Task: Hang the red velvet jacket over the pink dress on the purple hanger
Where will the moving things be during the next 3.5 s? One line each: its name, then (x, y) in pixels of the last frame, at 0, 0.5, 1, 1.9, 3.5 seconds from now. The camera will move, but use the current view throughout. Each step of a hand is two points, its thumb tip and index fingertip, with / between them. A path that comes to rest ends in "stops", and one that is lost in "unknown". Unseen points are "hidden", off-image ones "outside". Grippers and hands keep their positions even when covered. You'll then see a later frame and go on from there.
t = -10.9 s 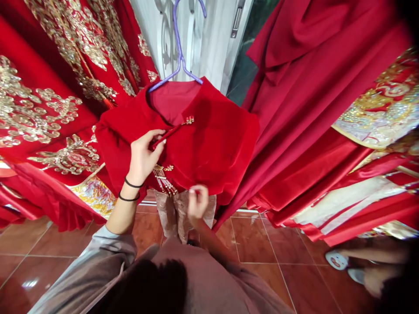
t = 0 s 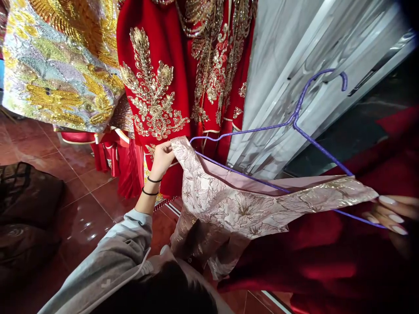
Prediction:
left hand: (185, 147)/(184, 145) (208, 147)/(199, 146) (218, 135)/(212, 139) (218, 125)/(214, 127) (197, 168)/(201, 161)

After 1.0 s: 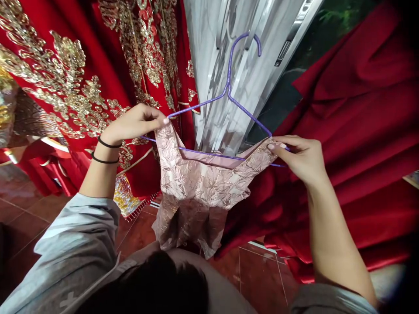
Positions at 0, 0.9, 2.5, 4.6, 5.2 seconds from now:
red velvet jacket: hidden hidden hidden (163, 175) (172, 177)
pink floral dress: (200, 194) (204, 195) (222, 197) stops
left hand: (166, 120)/(163, 126) (162, 109)/(161, 113) (154, 160)/(157, 151) (104, 123)/(137, 128) (223, 245)/(222, 215)
right hand: (269, 146)/(267, 140) (281, 134)/(273, 134) (183, 226)/(191, 231) (203, 160)/(207, 154) (194, 118)/(191, 126)

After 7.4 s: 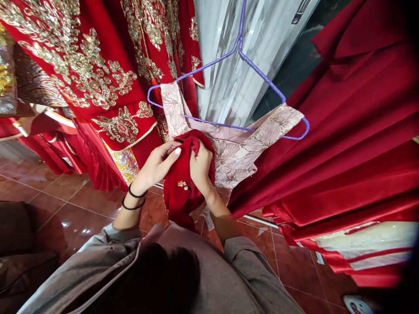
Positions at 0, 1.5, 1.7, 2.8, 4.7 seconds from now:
red velvet jacket: (185, 179) (158, 182) (168, 174) (105, 147) (170, 124)
left hand: (181, 148)/(182, 151) (154, 148)/(152, 137) (164, 156)/(151, 141) (72, 118)/(62, 106) (197, 127)/(196, 114)
right hand: (194, 147)/(188, 141) (179, 163)/(167, 156) (181, 151)/(174, 145) (118, 118)/(118, 111) (195, 69)/(177, 81)

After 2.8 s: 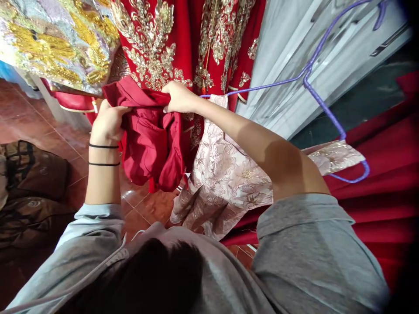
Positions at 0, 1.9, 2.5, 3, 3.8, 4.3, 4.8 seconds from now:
red velvet jacket: (149, 135) (209, 130) (222, 139) (225, 135) (212, 146) (204, 152) (204, 150)
left hand: (135, 106)/(132, 96) (234, 140)/(237, 127) (187, 134)/(189, 128) (211, 112)/(210, 93) (273, 98)/(257, 92) (252, 102)/(256, 98) (252, 102)/(254, 99)
right hand: (167, 113)/(169, 108) (252, 86)/(229, 93) (279, 83)/(261, 83) (275, 81)/(264, 87) (332, 112)/(281, 140) (237, 143)/(237, 136) (233, 137)/(245, 141)

